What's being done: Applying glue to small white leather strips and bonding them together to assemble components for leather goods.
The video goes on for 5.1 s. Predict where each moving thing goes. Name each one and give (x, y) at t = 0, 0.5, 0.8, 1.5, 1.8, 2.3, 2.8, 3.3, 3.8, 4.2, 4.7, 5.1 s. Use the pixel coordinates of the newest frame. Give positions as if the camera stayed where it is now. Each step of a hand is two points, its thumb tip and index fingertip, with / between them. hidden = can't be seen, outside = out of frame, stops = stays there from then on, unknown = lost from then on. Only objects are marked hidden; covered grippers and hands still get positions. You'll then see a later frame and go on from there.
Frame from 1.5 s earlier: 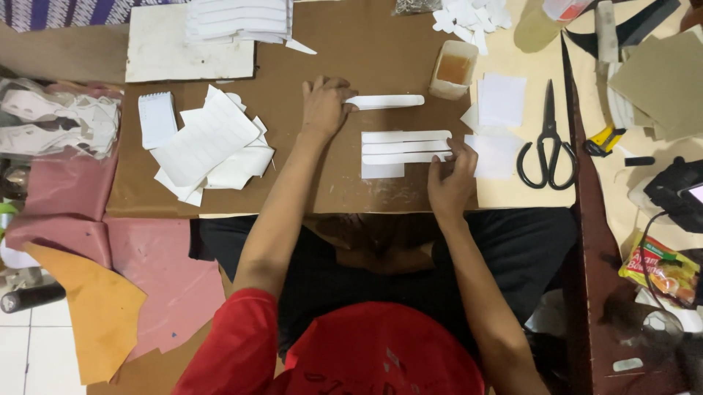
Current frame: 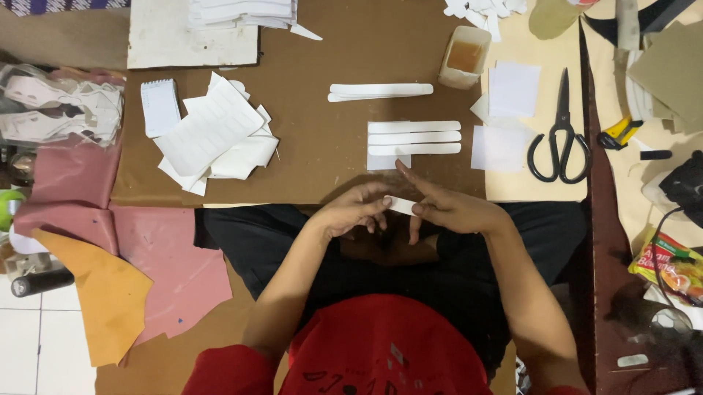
white rounded leather strip: (404, 206) (408, 164) (408, 162) (408, 160) (408, 160) (408, 162) (400, 163) (408, 158) (418, 154) (406, 140) (361, 122) (361, 148)
panel of white strips on backing: (411, 138) (411, 138) (411, 138) (411, 138) (411, 138) (411, 138) (406, 142) (411, 141) (415, 138) (408, 118) (390, 113) (380, 148)
left hand: (391, 199)/(395, 191) (372, 166)/(367, 163) (369, 161)/(363, 163) (360, 157)/(358, 160) (365, 160)/(357, 161) (364, 161)/(356, 159) (361, 162)/(355, 157) (362, 159)/(357, 155) (382, 138)/(371, 139) (381, 121)/(372, 119) (383, 152)/(387, 145) (376, 194)/(363, 162)
right hand: (414, 205)/(394, 160) (416, 164)/(421, 135) (411, 160)/(422, 133) (413, 158)/(424, 131) (413, 159)/(424, 131) (413, 159)/(425, 131) (387, 154)/(414, 109) (406, 155)/(449, 107) (433, 149)/(469, 127) (454, 164)/(482, 143) (439, 164)/(458, 150) (394, 173)/(407, 149)

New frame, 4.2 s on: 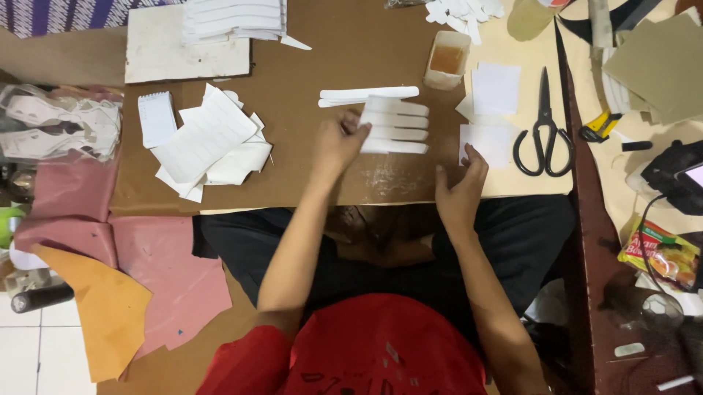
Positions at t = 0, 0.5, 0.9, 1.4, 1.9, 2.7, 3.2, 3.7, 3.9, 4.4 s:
white rounded leather strip: (393, 147) (345, 131) (351, 156) (361, 149) (360, 156) (341, 156) stops
panel of white strips on backing: (393, 125) (371, 120) (368, 155) (377, 149) (378, 157) (356, 155) stops
left hand: (369, 129)/(360, 128) (369, 158)/(373, 152) (367, 201)/(353, 169) (375, 190)/(364, 162) (367, 166)/(358, 166) (345, 174)/(321, 153) (353, 169)/(345, 150) (377, 167)/(378, 146) (371, 159)/(368, 134) (380, 162)/(385, 146)
right hand: (441, 168)/(466, 147) (427, 169)/(445, 154) (384, 179)/(395, 155) (384, 178)/(398, 148) (394, 175)/(423, 149) (373, 176)/(389, 144) (368, 183)/(380, 143) (424, 166)/(434, 135) (456, 162)/(482, 123) (486, 160)/(496, 109)

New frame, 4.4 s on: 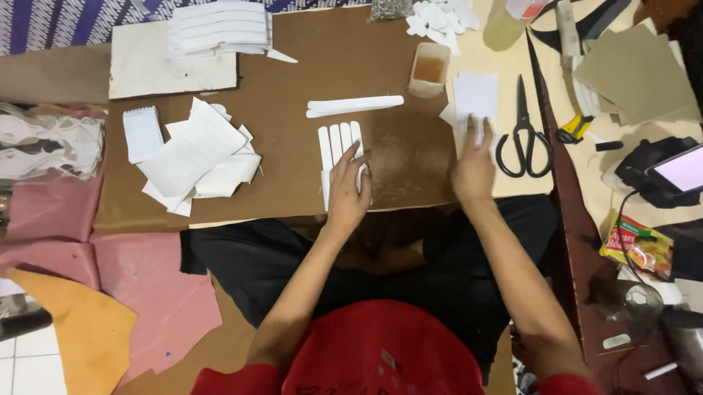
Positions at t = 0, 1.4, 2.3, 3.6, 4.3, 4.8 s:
thin white rectangular patch: (475, 148) (411, 157) stops
left hand: (366, 172)/(370, 157) (431, 173)/(429, 142) (443, 202)/(426, 168) (432, 212)/(432, 178) stops
right hand: (467, 166)/(473, 117) (430, 111)/(448, 88) (426, 75)/(435, 76) (423, 159)/(428, 139) (392, 158)/(400, 141) (393, 162)/(402, 147)

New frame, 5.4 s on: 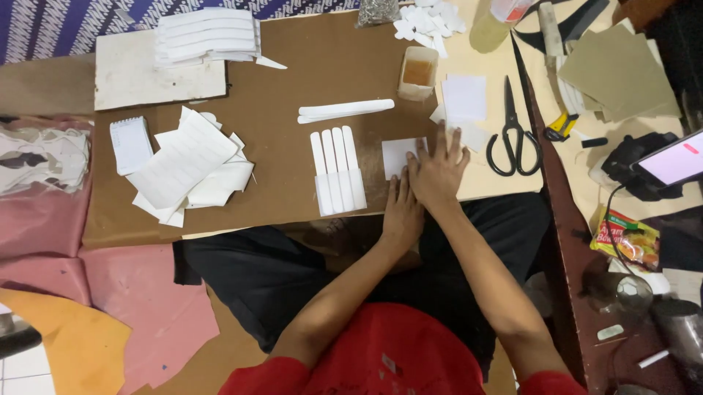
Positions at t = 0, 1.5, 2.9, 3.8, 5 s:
right hand: (409, 154)/(418, 140) (420, 151)/(429, 128) (412, 81)/(429, 66) (422, 82)/(424, 93) (415, 174)/(426, 155)

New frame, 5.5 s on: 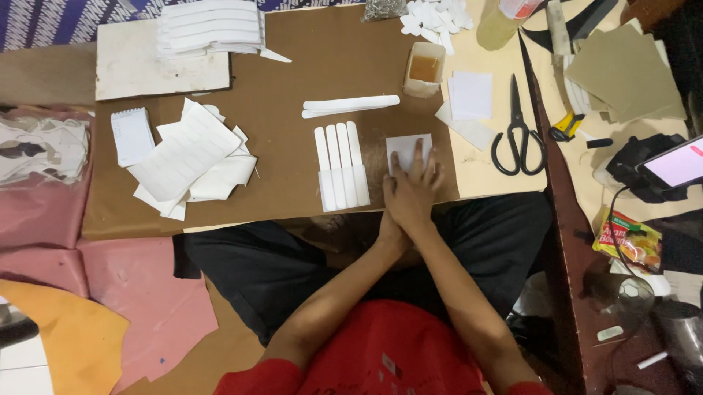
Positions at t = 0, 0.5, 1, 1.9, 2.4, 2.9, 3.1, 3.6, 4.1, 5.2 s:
left hand: (423, 220)/(417, 189) (419, 219)/(416, 189) (419, 218)/(419, 189) (423, 217)/(421, 189) (415, 213)/(424, 179) (415, 218)/(425, 179) (417, 219)/(426, 177) (414, 193)/(413, 167) (398, 173)/(404, 149) (395, 156)/(393, 151)
right hand: (388, 174)/(392, 154) (389, 172)/(392, 158) (391, 177)/(394, 162) (386, 174)/(391, 163) (428, 91)/(439, 72) (427, 65)/(433, 66) (427, 79)/(432, 82) (436, 173)/(445, 166) (428, 192)/(433, 171) (393, 197)/(392, 179)

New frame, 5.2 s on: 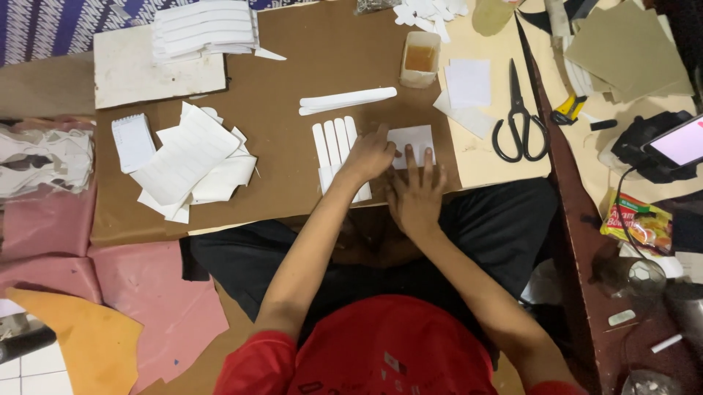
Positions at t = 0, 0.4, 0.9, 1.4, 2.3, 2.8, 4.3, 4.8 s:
right hand: (388, 185)/(387, 166) (400, 182)/(402, 167) (401, 179)/(401, 161) (419, 173)/(427, 156) (426, 169)/(433, 162) (435, 147)/(445, 120) (435, 135)/(451, 115) (447, 135)/(461, 117)

